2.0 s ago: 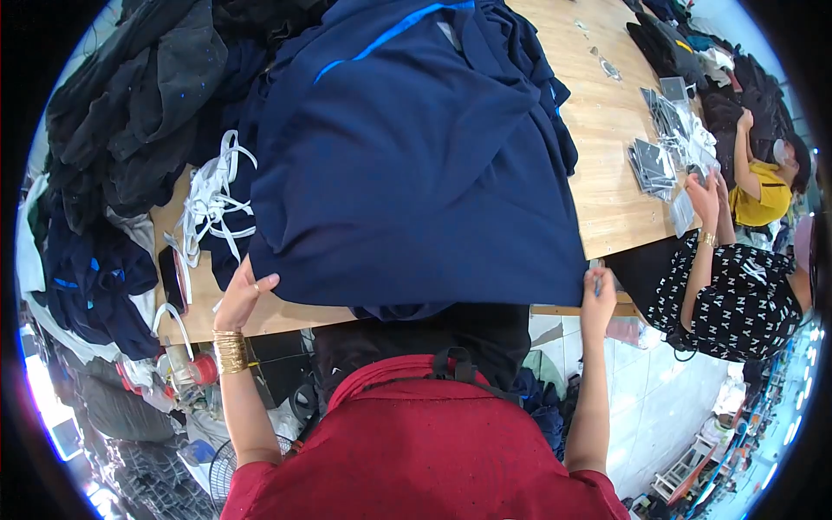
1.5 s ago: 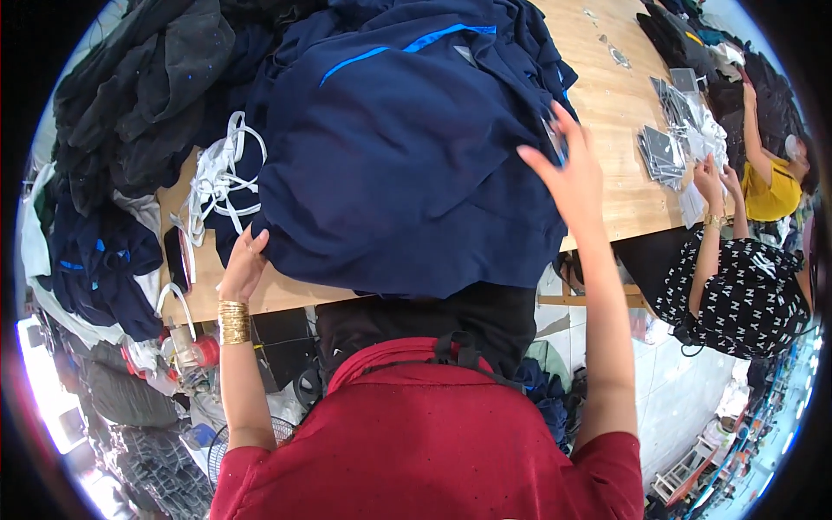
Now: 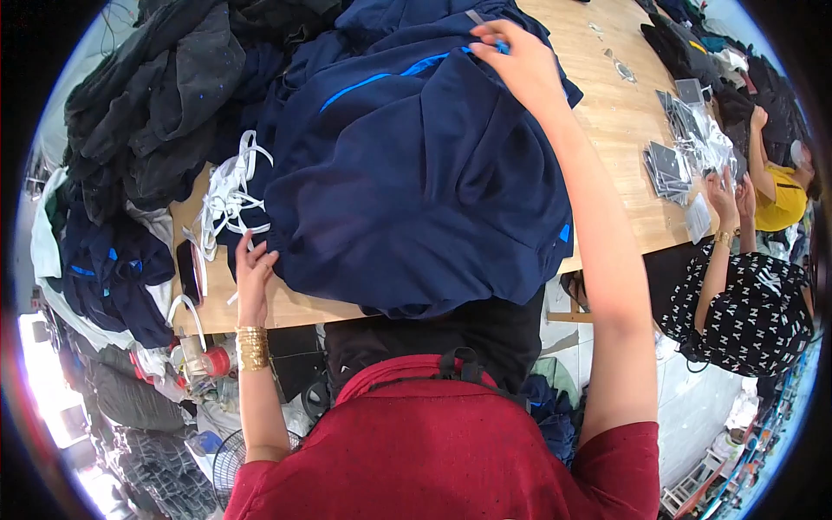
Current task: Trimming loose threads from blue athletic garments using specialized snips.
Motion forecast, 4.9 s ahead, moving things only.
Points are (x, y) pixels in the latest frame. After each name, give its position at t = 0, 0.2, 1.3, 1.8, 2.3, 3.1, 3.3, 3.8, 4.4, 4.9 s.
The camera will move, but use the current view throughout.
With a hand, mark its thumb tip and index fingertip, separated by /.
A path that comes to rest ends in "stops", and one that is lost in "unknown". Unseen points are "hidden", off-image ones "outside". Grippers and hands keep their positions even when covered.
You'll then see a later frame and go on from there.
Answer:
navy athletic pants with blue stripe: (419, 179) (419, 179) (439, 167) (439, 178) (447, 179) (442, 191) (445, 192) (425, 185) (422, 183) (418, 189)
blue-handled thread snips: (490, 35) (555, 115) (533, 146) (501, 155) (514, 153) (526, 161) (526, 162) (507, 205) (518, 207) (544, 168)
left hand: (268, 254)/(254, 231) (276, 221)/(261, 198) (468, 121)/(472, 124) (474, 124)/(476, 131) (471, 124)/(470, 132) (461, 168)/(456, 159) (460, 164)/(457, 164) (436, 239)/(435, 232) (438, 243)/(435, 238) (435, 266)/(434, 259)
right hand: (476, 48)/(479, 36) (515, 107)/(524, 116) (498, 141)/(500, 143) (495, 159)/(513, 156) (502, 154)/(524, 153) (493, 161)/(510, 176) (498, 161)/(509, 177) (474, 215)/(477, 220) (482, 210)/(492, 228) (509, 167)/(514, 159)

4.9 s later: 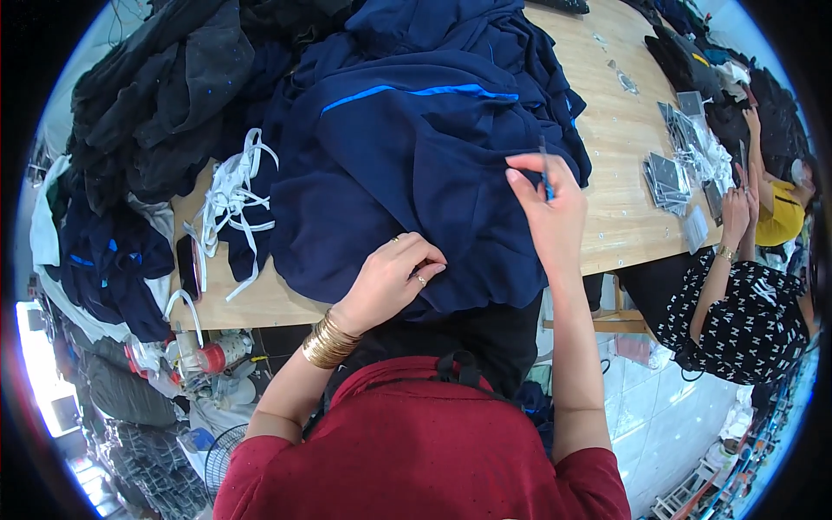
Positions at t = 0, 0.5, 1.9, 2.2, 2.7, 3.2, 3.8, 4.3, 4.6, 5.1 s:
navy athletic pants with blue stripe: (422, 192) (426, 190) (421, 212) (420, 211) (415, 213) (430, 211) (421, 214) (420, 225) (416, 215) (408, 219)
blue-handled thread snips: (546, 175) (569, 218) (665, 235) (649, 249) (533, 226) (489, 186) (461, 221) (450, 217) (488, 201) (565, 175)
left hand: (437, 269)/(436, 262) (372, 230)/(370, 211) (300, 226)/(291, 213) (307, 216)/(303, 206) (383, 218)/(385, 204) (417, 206)/(417, 194) (413, 219)/(408, 212) (415, 220)/(411, 214) (379, 224)/(374, 218) (300, 219)/(299, 218)
right hand: (512, 174)/(517, 167) (543, 229)/(550, 219) (675, 184)/(670, 197) (658, 202)/(655, 215) (509, 208)/(504, 199) (469, 190)/(465, 182) (452, 227)/(469, 214) (445, 223)/(461, 213) (479, 209)/(500, 197) (545, 166)/(553, 161)

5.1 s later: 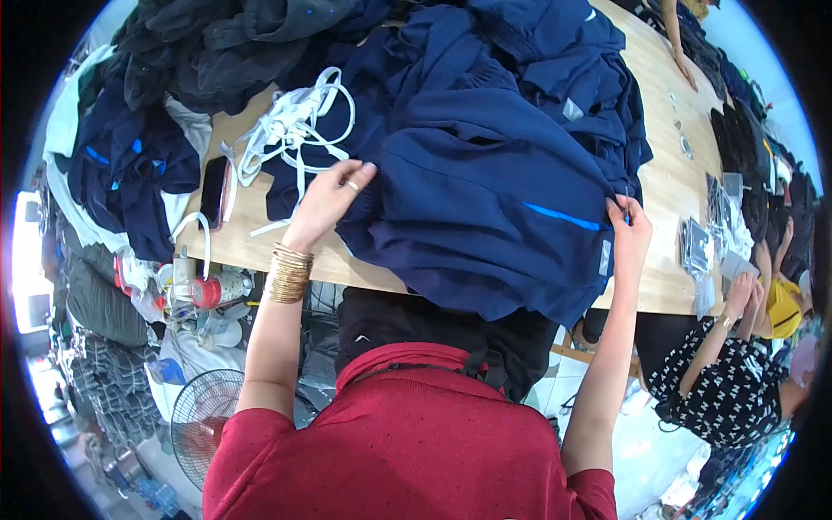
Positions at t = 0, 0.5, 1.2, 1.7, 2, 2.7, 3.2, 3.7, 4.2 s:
navy athletic pants with blue stripe: (484, 208) (509, 203) (515, 213) (607, 230) (608, 234) (577, 231) stops
blue-handled thread snips: (625, 214) (655, 231) (606, 261) (755, 259) (753, 277) (594, 308) (621, 324) (617, 322) (614, 316)
left hand: (370, 173)/(363, 172) (444, 267)/(442, 210) (486, 152)/(518, 109) (540, 79)/(531, 94) (562, 77)/(549, 99) (565, 259)/(549, 249) (569, 274)/(559, 264) (573, 279)/(565, 271) (568, 269)/(559, 276)
right hand: (612, 201)/(618, 198) (644, 222)/(649, 220) (585, 255)/(598, 212) (730, 245)/(731, 238) (729, 265)/(733, 245) (563, 281)/(592, 261) (599, 294)/(603, 299) (603, 301)/(615, 298) (595, 314)/(619, 302)

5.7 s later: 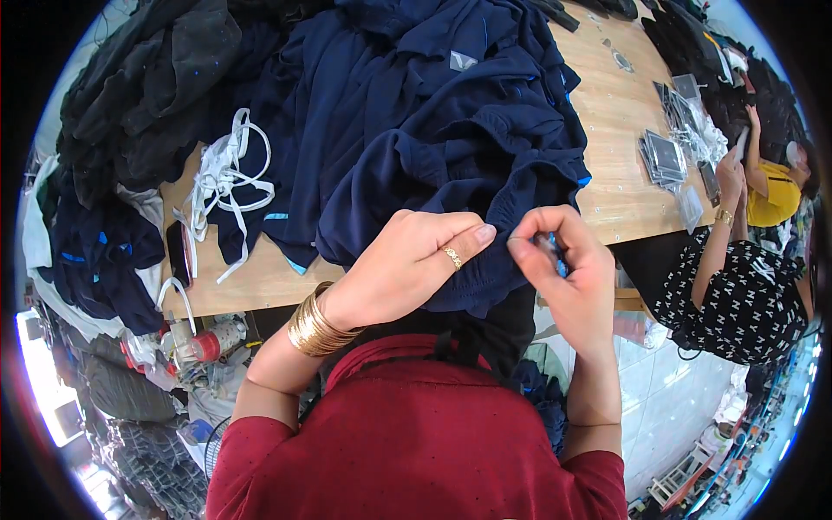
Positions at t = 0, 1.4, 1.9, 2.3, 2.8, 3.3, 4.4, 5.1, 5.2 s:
blue-handled thread snips: (554, 251) (590, 245) (584, 247) (533, 255) (539, 241) (585, 220) (519, 250) (528, 253) (517, 264)
left hand: (483, 233)/(460, 249) (486, 221)/(476, 242) (479, 229)/(479, 236) (477, 225)/(481, 230) (478, 227)/(485, 233) (476, 258)/(482, 244) (474, 240)/(481, 241) (463, 270)/(470, 243) (431, 237)/(433, 230)
right hand: (513, 247)/(524, 229) (552, 221)/(554, 218) (546, 234)/(559, 215) (510, 264)/(530, 245) (511, 252)/(529, 234) (543, 201)/(557, 191) (495, 267)/(524, 240) (492, 270)/(495, 238) (504, 255)/(498, 233)

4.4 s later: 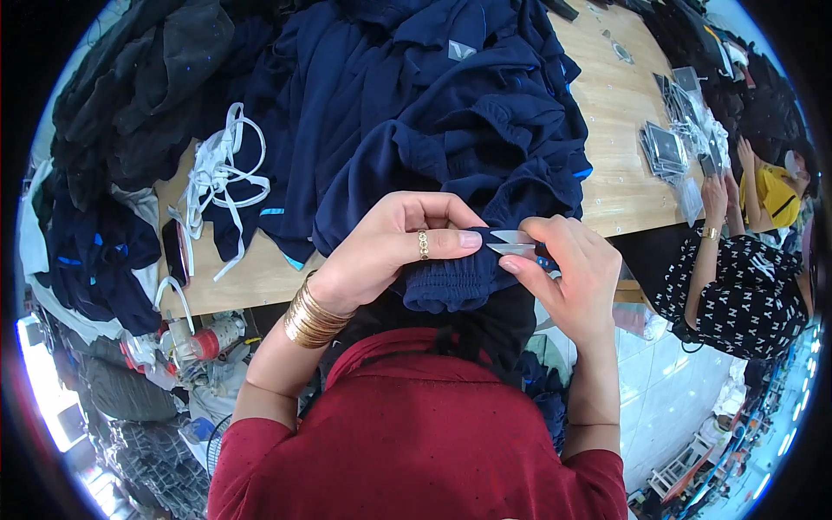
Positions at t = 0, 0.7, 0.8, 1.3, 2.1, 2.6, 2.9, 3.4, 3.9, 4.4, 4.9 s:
navy athletic pants with blue stripe: (455, 175) (460, 174) (460, 174) (448, 178) (459, 180) (462, 183) (468, 192) (468, 192) (459, 190) stops
blue-handled thread snips: (523, 246) (532, 249) (520, 259) (537, 285) (580, 228) (516, 284) (569, 253) (586, 253) (521, 275) (507, 289) (513, 289)
left hand: (477, 236)/(483, 236) (466, 266)/(472, 238) (432, 232)/(434, 226) (430, 245)/(425, 252) (459, 242)/(463, 225) (466, 237)/(458, 226) (463, 206)/(465, 236) (469, 252)/(473, 249) (441, 250)/(452, 252) (438, 256)/(443, 267) (442, 263)/(451, 273)
right hand: (498, 263)/(528, 235) (494, 265)/(498, 233) (506, 249)/(500, 227) (516, 240)/(526, 233) (506, 235)/(522, 213) (475, 269)/(505, 231) (518, 255)/(519, 249) (533, 258)/(534, 251) (494, 294)/(513, 263) (488, 298)/(508, 272) (498, 300)/(517, 274)

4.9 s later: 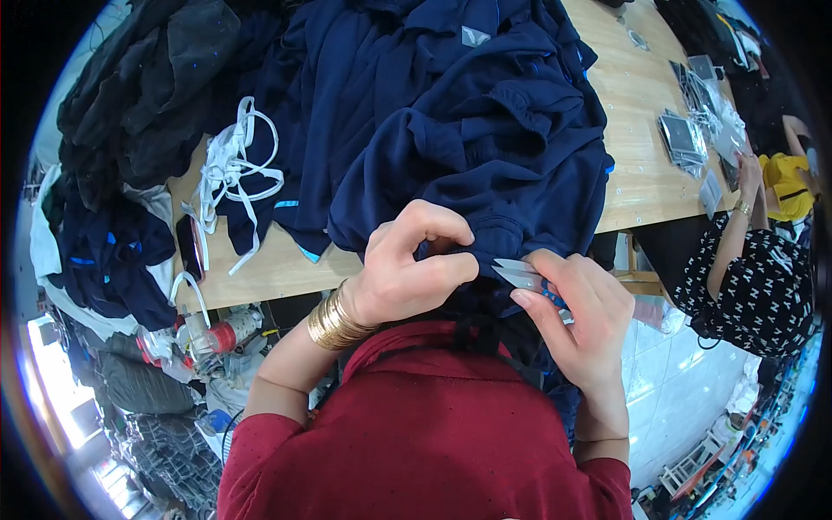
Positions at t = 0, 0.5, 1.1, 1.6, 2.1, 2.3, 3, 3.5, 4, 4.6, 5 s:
navy athletic pants with blue stripe: (471, 179) (470, 181) (472, 182) (475, 177) (482, 183) (484, 184) (483, 183) (480, 187) (486, 181) (507, 200) (495, 190)
blue-handled thread snips: (533, 281) (536, 288) (567, 273) (553, 292) (553, 269) (552, 270) (552, 266) (620, 233) (551, 300) (668, 222) (644, 211)
left hand: (460, 255)/(470, 264) (457, 259)/(463, 276) (461, 259)/(466, 270) (491, 259)/(497, 237) (498, 265)/(500, 246) (498, 267)/(502, 250) (496, 265)/(506, 256) (496, 245)/(481, 229) (486, 225)/(472, 197) (461, 231)/(475, 219) (521, 255)/(525, 247)
right hand: (518, 293)/(537, 265) (522, 299)/(540, 271) (535, 281)/(561, 243) (519, 278)/(534, 246) (531, 279)/(553, 256) (530, 276)/(552, 257) (534, 269)/(552, 254) (570, 222)/(572, 225) (521, 274)/(539, 233) (631, 217)/(627, 208) (608, 211)/(603, 207)

